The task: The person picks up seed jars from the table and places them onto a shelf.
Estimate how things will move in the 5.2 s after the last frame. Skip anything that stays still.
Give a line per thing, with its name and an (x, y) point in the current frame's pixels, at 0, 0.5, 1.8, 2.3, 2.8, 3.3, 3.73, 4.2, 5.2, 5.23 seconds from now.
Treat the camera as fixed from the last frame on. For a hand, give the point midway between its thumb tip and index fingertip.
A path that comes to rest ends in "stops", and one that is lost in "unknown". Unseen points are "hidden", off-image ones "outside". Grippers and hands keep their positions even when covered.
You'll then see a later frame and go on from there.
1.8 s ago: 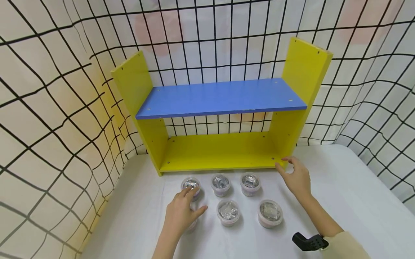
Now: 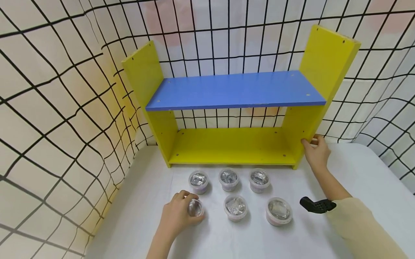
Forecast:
clear seed jar with red label: (195, 210) (196, 210) (197, 209) (196, 199) (194, 195) (191, 184) (189, 172) (185, 146) (178, 116) (178, 114)
left hand: (203, 207) (204, 208) (204, 208) (204, 199) (202, 195) (199, 183) (197, 169) (190, 143) (181, 109) (180, 107)

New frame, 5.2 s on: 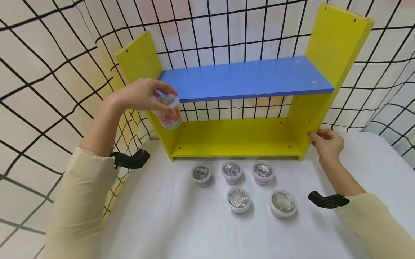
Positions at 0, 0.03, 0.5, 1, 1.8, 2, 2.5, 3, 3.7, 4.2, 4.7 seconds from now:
clear seed jar with red label: (168, 112) (167, 109) (168, 85) (175, 82) stops
left hand: (178, 103) (178, 101) (179, 73) (185, 73) (184, 70) (185, 66) (211, 88) (226, 113) (235, 156) (244, 172) (251, 191)

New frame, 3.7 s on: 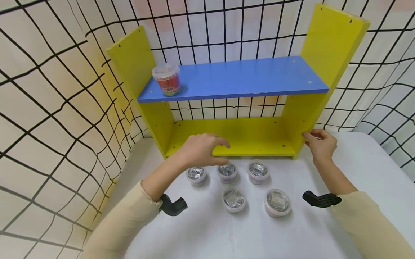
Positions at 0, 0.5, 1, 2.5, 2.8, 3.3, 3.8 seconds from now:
clear seed jar with red label: (234, 200) (234, 200) (234, 200) (234, 194) (231, 178) (233, 173) (229, 158)
left hand: (231, 155) (240, 172) (246, 191) (244, 197) (241, 182) (244, 177) (240, 160)

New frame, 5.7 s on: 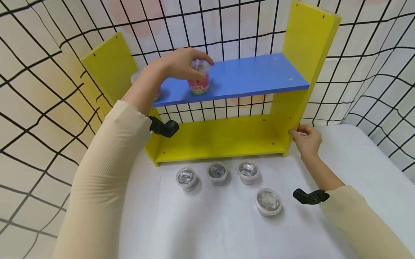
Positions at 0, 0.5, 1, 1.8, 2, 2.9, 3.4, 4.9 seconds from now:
clear seed jar with red label: (268, 202) (268, 202) (268, 202) (268, 202) (268, 202) (268, 202) (268, 202) (246, 180)
left hand: (213, 72) (211, 70) (209, 87) (213, 94) (220, 106) (243, 154) (268, 183) (256, 182)

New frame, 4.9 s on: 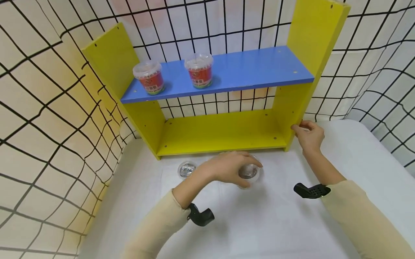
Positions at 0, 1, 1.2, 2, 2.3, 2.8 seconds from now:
clear seed jar with red label: (248, 175) (223, 143) (221, 133) (225, 115) (227, 102) (242, 75)
left hand: (258, 177) (233, 143) (232, 130) (237, 113) (239, 102) (257, 72)

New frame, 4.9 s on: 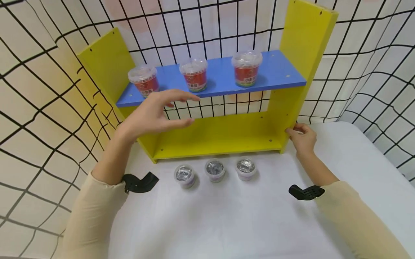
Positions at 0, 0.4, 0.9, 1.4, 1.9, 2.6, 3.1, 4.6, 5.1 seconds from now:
clear seed jar with purple label: (185, 176) (185, 176) (185, 176) (186, 175) (186, 175) (172, 165) (165, 155) (167, 143) (169, 140)
left hand: (198, 111) (192, 130) (191, 155) (195, 173) (195, 174) (183, 162) (176, 151) (177, 140) (178, 138)

